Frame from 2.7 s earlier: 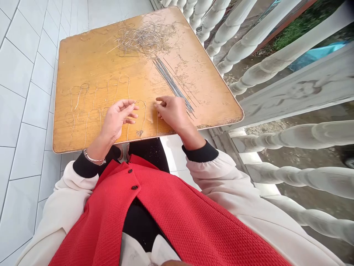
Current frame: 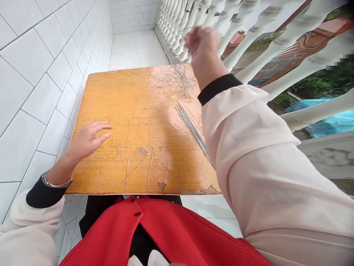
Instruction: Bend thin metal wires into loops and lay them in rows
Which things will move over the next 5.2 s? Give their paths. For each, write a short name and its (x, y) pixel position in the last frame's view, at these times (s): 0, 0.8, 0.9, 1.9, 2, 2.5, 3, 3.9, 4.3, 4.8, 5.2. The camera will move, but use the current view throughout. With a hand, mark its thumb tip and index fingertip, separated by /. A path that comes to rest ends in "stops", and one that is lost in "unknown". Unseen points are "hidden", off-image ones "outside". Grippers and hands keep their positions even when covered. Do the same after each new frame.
thin metal wire: (187, 43) (170, 38) (167, 37) (118, 59) (113, 61) (133, 106) (157, 143) (150, 157) (147, 159) (150, 158) (151, 155)
left hand: (111, 133)/(112, 130) (115, 131)/(115, 128) (122, 104)/(121, 99) unknown

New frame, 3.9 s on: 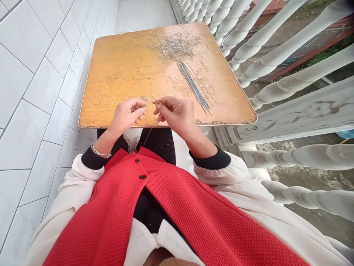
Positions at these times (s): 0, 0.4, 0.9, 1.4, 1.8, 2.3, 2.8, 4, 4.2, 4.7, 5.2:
left hand: (145, 108)/(145, 108) (150, 103)/(147, 107) (152, 104)/(149, 109) (148, 110)/(148, 111) (146, 106)/(146, 107) (147, 104)/(145, 107) (148, 101)/(146, 102) (149, 104)/(148, 94) (150, 122)/(159, 100) (150, 122)/(158, 99) (150, 126)/(158, 105)
right hand: (150, 105)/(152, 105) (153, 106)/(150, 105) (156, 103)/(154, 106) (155, 104)/(155, 110) (155, 106)/(154, 106) (152, 111)/(154, 116) (151, 112)/(156, 118) (153, 109)/(157, 114) (151, 112)/(157, 118) (152, 114)/(153, 117) (152, 116)/(152, 118)

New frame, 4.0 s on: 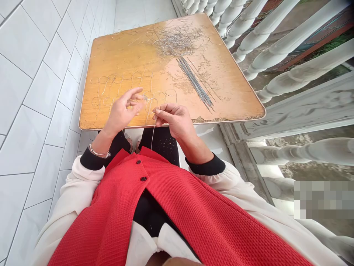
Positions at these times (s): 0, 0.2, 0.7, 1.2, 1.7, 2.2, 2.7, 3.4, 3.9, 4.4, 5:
thin metal wire: (155, 115) (155, 118) (154, 120) (154, 120) (154, 120) (156, 121) (155, 118) (154, 116) (156, 116) (160, 117) (167, 115)
left hand: (146, 104)/(145, 94) (148, 123)/(156, 100) (148, 122)/(156, 99) (147, 127)/(156, 105) (147, 124)/(153, 105) (152, 123)/(152, 108) (147, 107)/(145, 109) (150, 107)/(147, 113) (151, 104)/(148, 109) (146, 105)/(147, 107) (162, 132)/(162, 132)
right hand: (151, 110)/(155, 114) (149, 113)/(155, 119) (149, 115)/(151, 118) (149, 116)/(151, 118) (151, 115)/(151, 116) (150, 114)/(154, 118) (150, 113)/(155, 116) (154, 110)/(154, 115) (156, 104)/(156, 112) (156, 105)/(161, 110) (172, 102)/(170, 104)

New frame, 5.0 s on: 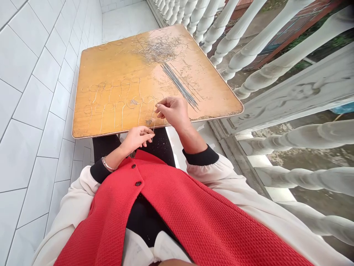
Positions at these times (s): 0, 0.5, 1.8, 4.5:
thin metal wire: (155, 118) hidden (170, 100) (163, 98)
left hand: (153, 135)/(153, 135) (155, 144)/(157, 144) (120, 115)/(121, 114) (99, 114)/(101, 110)

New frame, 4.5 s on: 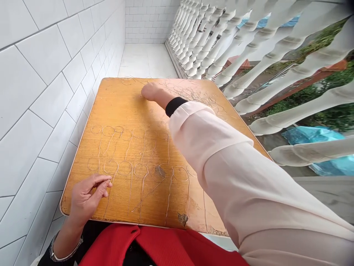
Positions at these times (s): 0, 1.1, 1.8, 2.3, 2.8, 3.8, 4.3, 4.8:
thin metal wire: hidden hidden hidden hidden hidden (146, 111) (101, 112) (107, 121)
left hand: (106, 181)/(110, 179) (107, 181)/(111, 179) (109, 178)/(111, 171) (111, 178)/(113, 172) (111, 178)/(113, 173) (113, 183)/(116, 181) unknown

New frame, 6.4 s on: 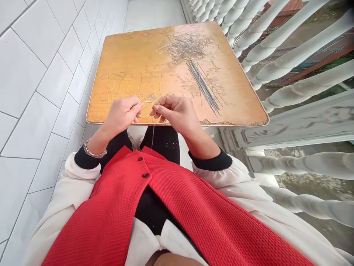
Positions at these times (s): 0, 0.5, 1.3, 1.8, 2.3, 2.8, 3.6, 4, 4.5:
thin metal wire: (153, 116) (154, 114) (158, 112) (156, 109) (153, 117) (153, 117) (154, 118) (155, 118) (152, 122)
left hand: (143, 104)/(138, 115) (149, 98)/(149, 107) (151, 104)/(147, 107) (144, 107)/(142, 111) (146, 106)/(142, 112) (146, 106)/(142, 112) (149, 106)/(147, 108) (149, 112)/(145, 118) (155, 110)/(149, 118)
right hand: (147, 105)/(153, 111) (153, 101)/(156, 106) (155, 103)/(158, 108) (156, 106)/(151, 111) (152, 110)/(151, 112) (150, 110)/(153, 112) (150, 108)/(154, 113) (152, 109)/(152, 111) (150, 112)/(152, 110)

